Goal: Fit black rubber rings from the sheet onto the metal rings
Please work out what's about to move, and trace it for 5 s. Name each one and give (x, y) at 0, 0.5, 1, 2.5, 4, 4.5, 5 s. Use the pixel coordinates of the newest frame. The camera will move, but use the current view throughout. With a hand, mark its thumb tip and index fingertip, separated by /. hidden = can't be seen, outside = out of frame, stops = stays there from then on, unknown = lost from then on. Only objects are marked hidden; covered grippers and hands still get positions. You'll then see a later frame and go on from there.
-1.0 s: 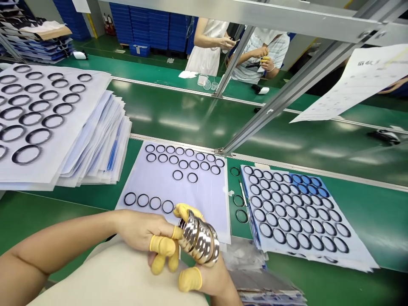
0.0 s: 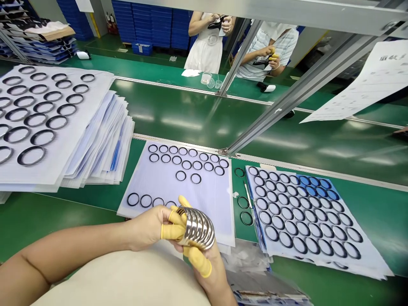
stack of shiny metal rings: (196, 229) (192, 217) (190, 223) (183, 221) (233, 227) (157, 186) (178, 192)
left hand: (193, 240)/(184, 244) (194, 231)/(182, 240) (186, 233)/(180, 243) (174, 219)/(175, 225) (142, 188)/(147, 188) (140, 188)/(142, 189) (153, 191)/(154, 192)
right hand: (192, 252)/(174, 231) (199, 222)/(190, 227) (220, 232)/(188, 233) (176, 234)/(174, 228) (228, 222)/(227, 233) (157, 190)/(161, 190) (175, 196)/(176, 195)

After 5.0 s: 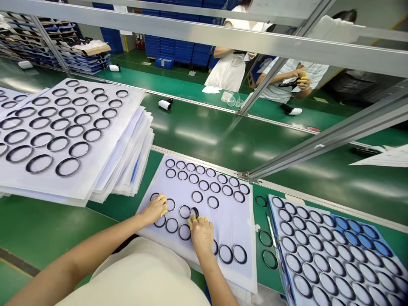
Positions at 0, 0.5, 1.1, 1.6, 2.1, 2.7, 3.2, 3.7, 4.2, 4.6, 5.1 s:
stack of shiny metal rings: (194, 215) (216, 227) hidden hidden hidden hidden hidden hidden hidden hidden hidden
stack of shiny metal rings: hidden hidden (241, 197) (246, 191) (217, 187) (227, 207) (197, 239) (200, 232) (219, 274) (224, 295) (226, 304)
left hand: (167, 210)/(168, 211) (188, 206)/(189, 206) (176, 179)/(177, 179) (175, 177)/(173, 174) (186, 182)/(184, 178) (194, 187)/(193, 191) (209, 232)/(203, 225) (196, 223)/(197, 212) (209, 301)/(220, 246) outside/(230, 255) outside/(231, 261)
right hand: (191, 220)/(192, 218) (217, 228)/(219, 228) (235, 202)/(237, 201) (239, 197)/(242, 196) (213, 188)/(214, 187) (227, 208)/(223, 208) (209, 248)/(193, 233) (198, 240)/(194, 230) (208, 301)/(192, 290) (202, 305)/(195, 292) outside/(193, 300)

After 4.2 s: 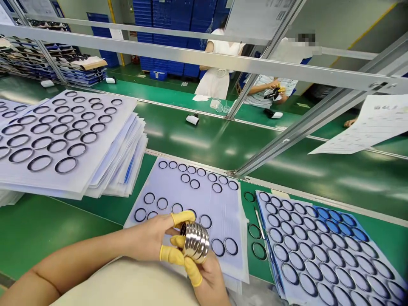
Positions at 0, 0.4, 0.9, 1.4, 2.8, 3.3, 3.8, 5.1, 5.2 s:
stack of shiny metal rings: (195, 241) (197, 253) (198, 259) (196, 268) (194, 263) (209, 276) (207, 282) (190, 283) (189, 283)
left hand: (185, 260)/(198, 221) (182, 273)/(203, 225) (183, 283)/(204, 229) (175, 272)/(178, 286) (187, 271)/outside (193, 276)/outside (203, 276)/(197, 278) (179, 260)/(188, 282) (182, 266)/(191, 281)
right hand: (185, 259)/(173, 254) (181, 267)/(173, 250) (182, 269)/(171, 257) (189, 275)/(177, 278) (213, 304)/(177, 258) outside/(192, 247) outside/(206, 252) outside outside

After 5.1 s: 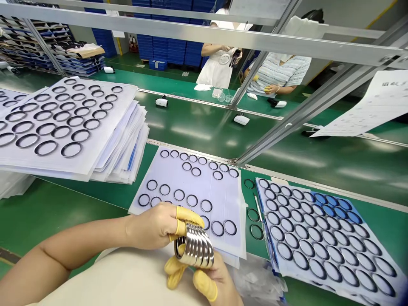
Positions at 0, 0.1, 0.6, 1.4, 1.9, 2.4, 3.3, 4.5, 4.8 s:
stack of shiny metal rings: (194, 246) (193, 246) (194, 240) (203, 237) (204, 233) (182, 211) (231, 207) (220, 196) (224, 195)
left hand: (183, 228)/(192, 246) (186, 232)/(195, 245) (173, 251)/(167, 258) (201, 228)/(195, 230) (201, 222)/(196, 209) (182, 206)/(185, 204) (163, 172)/(162, 173) (174, 186)/(174, 183) (178, 181)/(179, 180)
right hand: (198, 281)/(173, 268) (197, 289)/(170, 266) (207, 276)/(176, 248) (190, 273)/(200, 210) (185, 252)/(201, 202) (180, 214)/(177, 205) (227, 203)/(228, 204) (215, 195)/(216, 195) (219, 197)/(220, 196)

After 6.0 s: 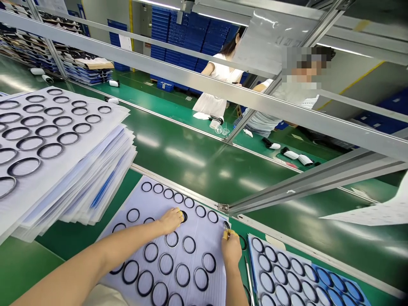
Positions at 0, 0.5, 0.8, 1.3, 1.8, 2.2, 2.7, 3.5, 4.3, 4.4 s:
stack of shiny metal rings: (227, 227) (214, 217) (227, 220) (173, 250) (133, 302) (146, 304) outside outside outside outside
left hand: (183, 225)/(181, 222) (153, 191)/(153, 190) (151, 190)/(150, 186) (163, 244)/(156, 245) (147, 288)/(149, 276) outside/(153, 267) outside outside outside outside
right hand: (223, 230)/(226, 229) (211, 218)/(212, 218) (222, 218)/(221, 219) (186, 258)/(184, 252) outside/(136, 293) outside/(136, 296) outside outside outside outside

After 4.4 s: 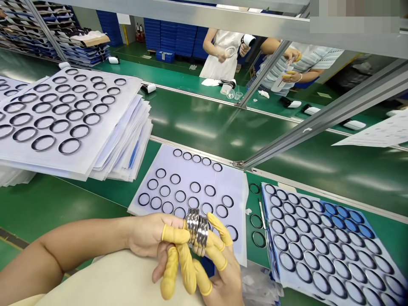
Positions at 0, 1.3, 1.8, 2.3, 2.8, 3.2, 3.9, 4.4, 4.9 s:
stack of shiny metal rings: (197, 231) (196, 263) (191, 250) (188, 252) (188, 244) (199, 242) (198, 252) (198, 234) (194, 217)
left hand: (189, 235)/(195, 257) (196, 264)/(193, 263) (187, 239)/(190, 253) (184, 236)/(190, 249) (166, 248)/(163, 251) (187, 246)/(194, 273) (194, 239)/(187, 227) (192, 218)/(183, 223) (182, 206)/(181, 213)
right hand: (198, 259)/(196, 239) outside/(194, 231) (179, 279)/(181, 239) (187, 304)/(164, 273) outside/(169, 247) outside/(184, 228) (184, 292)/(199, 214) (201, 267)/(187, 222) (198, 240)/(188, 219)

